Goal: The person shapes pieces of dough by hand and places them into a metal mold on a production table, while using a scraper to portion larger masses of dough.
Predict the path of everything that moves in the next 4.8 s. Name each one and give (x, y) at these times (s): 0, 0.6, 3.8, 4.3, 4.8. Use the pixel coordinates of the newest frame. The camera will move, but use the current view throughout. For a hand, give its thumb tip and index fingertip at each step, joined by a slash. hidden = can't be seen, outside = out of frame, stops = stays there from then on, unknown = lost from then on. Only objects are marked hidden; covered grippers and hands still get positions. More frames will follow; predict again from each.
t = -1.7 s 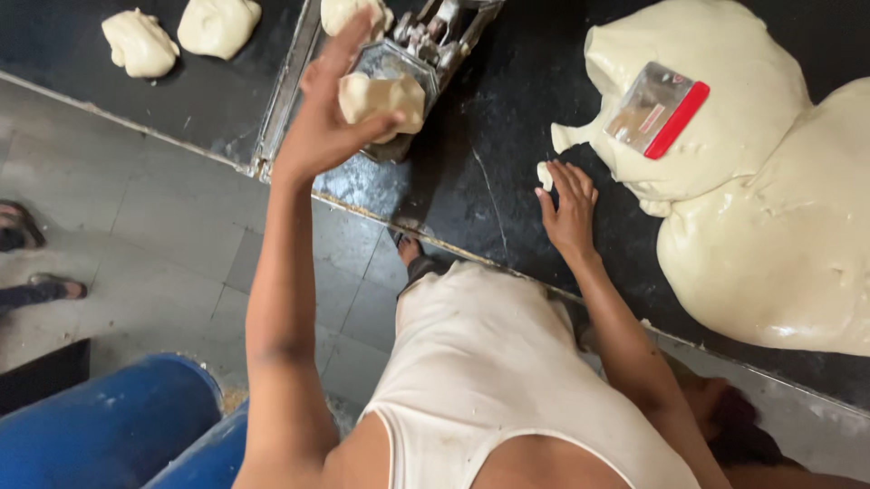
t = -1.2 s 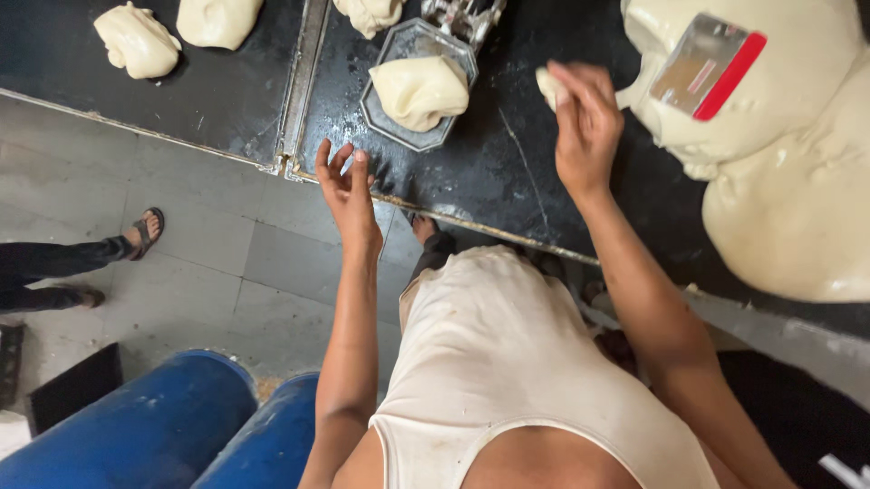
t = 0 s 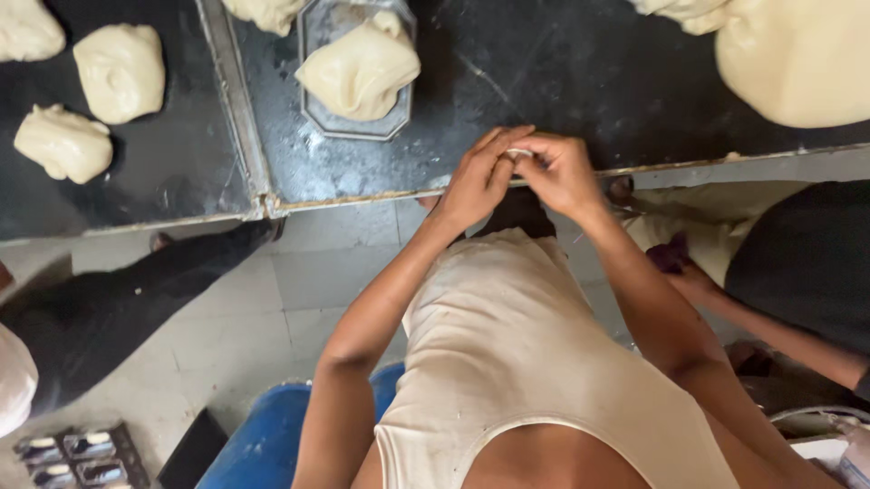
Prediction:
large mass of dough: (788, 52) (788, 52) hidden hidden (827, 86)
small scrap of dough: (518, 153) outside hidden hidden hidden
left hand: (510, 157)/(531, 123) (573, 78)/(588, 45) unknown
right hand: (520, 157)/(508, 143) outside unknown

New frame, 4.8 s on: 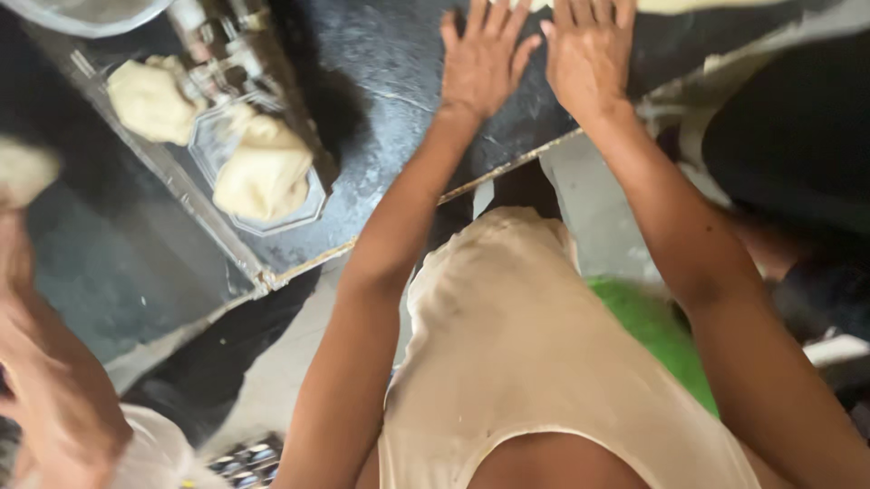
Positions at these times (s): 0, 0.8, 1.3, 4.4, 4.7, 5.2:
large mass of dough: (680, 4) outside stops
portion of dough: (262, 173) (266, 184) (215, 134) hidden hidden outside
portion of dough: hidden hidden hidden (398, 131) (215, 197) (187, 162)
left hand: (536, 42)/(524, 5) (337, 161)/(287, 134) (194, 98)/(161, 110) (380, 154)/(339, 129) (175, 210)/(144, 198) (19, 261)/(11, 238)
right hand: (554, 29)/outside (506, 90)/(497, 69) (475, 77)/(468, 53) outside outside outside

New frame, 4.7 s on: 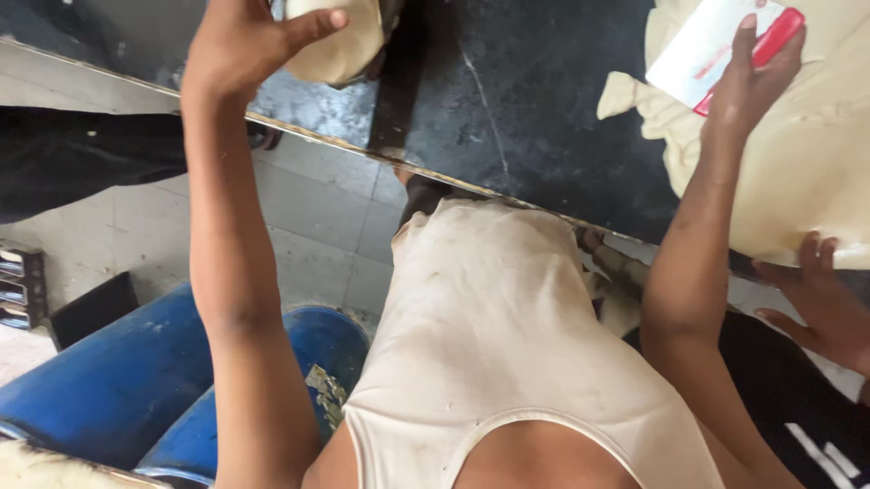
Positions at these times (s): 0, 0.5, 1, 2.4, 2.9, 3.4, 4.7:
metal dough scraper with red handle: (720, 54) (701, 69) (713, 59) (710, 38) (721, 52) (735, 73) (823, 68)
portion of dough: (333, 38) outside stops
portion of dough: hidden hidden hidden hidden hidden (643, 58) (659, 98)
left hand: (340, 19)/outside outside outside unknown
right hand: (746, 30)/(780, 14) (733, 46)/(778, 33) (734, 36)/(753, 31) (740, 22)/(771, 14) unknown

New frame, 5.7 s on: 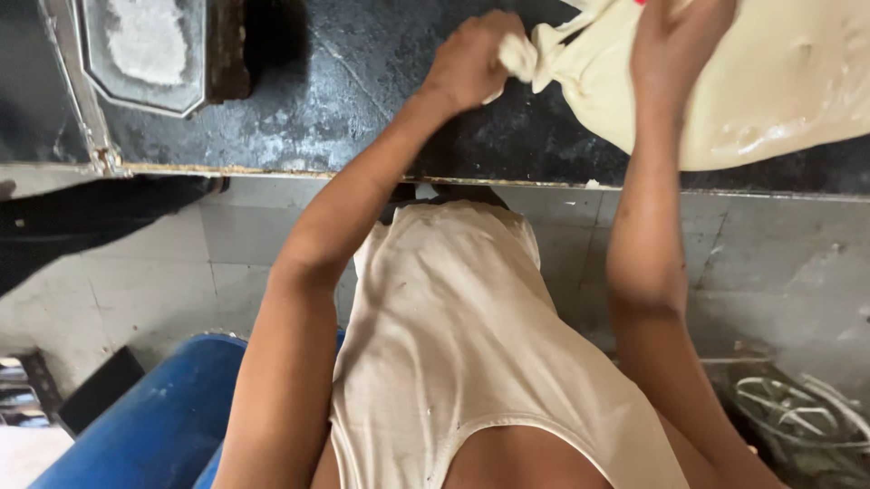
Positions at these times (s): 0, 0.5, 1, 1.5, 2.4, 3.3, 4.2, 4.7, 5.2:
portion of dough: (511, 58) (404, 23) outside outside outside outside outside outside outside
small scrap of dough: hidden (569, 66) (437, 96) (423, 73) (477, 3) (479, 12) (251, 128) (279, 95) (227, 157)

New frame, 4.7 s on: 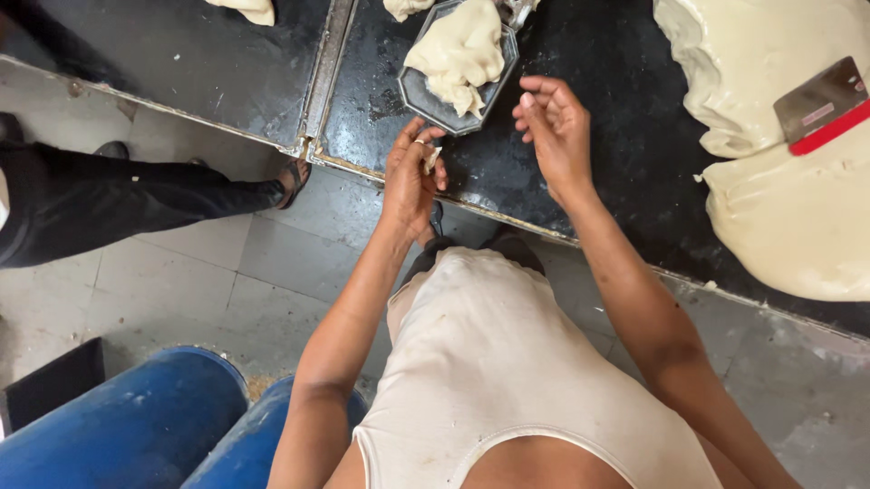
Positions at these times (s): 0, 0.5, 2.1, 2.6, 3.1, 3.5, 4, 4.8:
metal dough scraper with red handle: (824, 106) (824, 106) hidden hidden (745, 140) (757, 134) outside (697, 33)
large mass of dough: (788, 156) (788, 156) (788, 156) (788, 156) (788, 156) (781, 185) outside outside
portion of dough: (458, 53) (441, 74) hidden hidden hidden hidden hidden hidden
small scrap of dough: (430, 158) (363, 198) (530, 192) (599, 40) hidden hidden hidden hidden
portion of dough: hidden hidden hidden hidden hidden hidden (581, 88) (558, 71)
left hand: (428, 148)/(426, 116) (368, 197)/(365, 170) (533, 195)/(544, 174) (601, 35)/(599, 15) outside outside (603, 80)/(602, 62) (555, 108)/(546, 85)
right hand: (524, 98)/(521, 84) (463, 87)/(432, 55) (593, 154)/(595, 138) unknown

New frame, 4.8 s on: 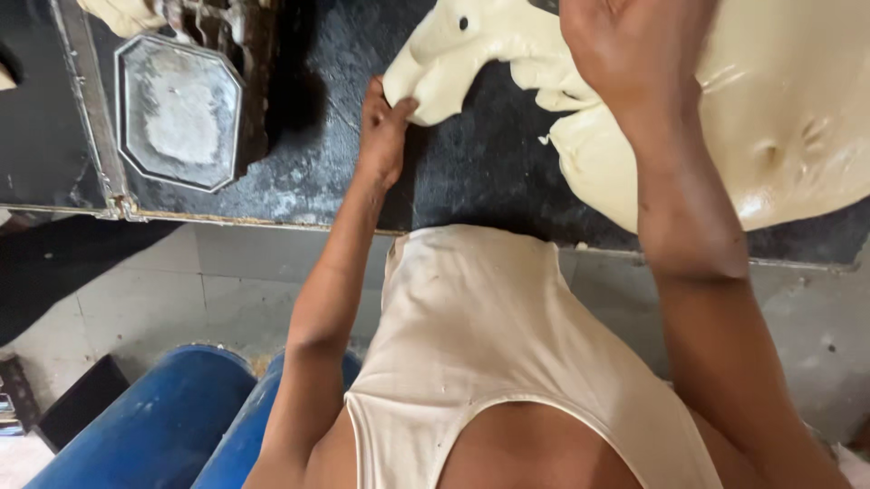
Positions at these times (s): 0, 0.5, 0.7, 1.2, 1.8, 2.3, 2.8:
metal dough scraper with red handle: (545, 5) (498, 51) (521, 48) (526, 38) stops
portion of dough: (435, 68) (418, 102) (423, 100) (270, 67) (262, 86) stops
left hand: (415, 114)/(401, 92) (424, 136)/(365, 78) (445, 137)/(422, 70) (273, 112)/(220, 29) outside (153, 180)/(198, 168) (153, 157)/(206, 143)
right hand: outside/(553, 11) (514, 33)/(532, 21) (529, 27)/(571, 10) (482, 139)/(491, 103) (470, 121)/(490, 85) (431, 123)/(447, 97) (420, 132)/(435, 109)

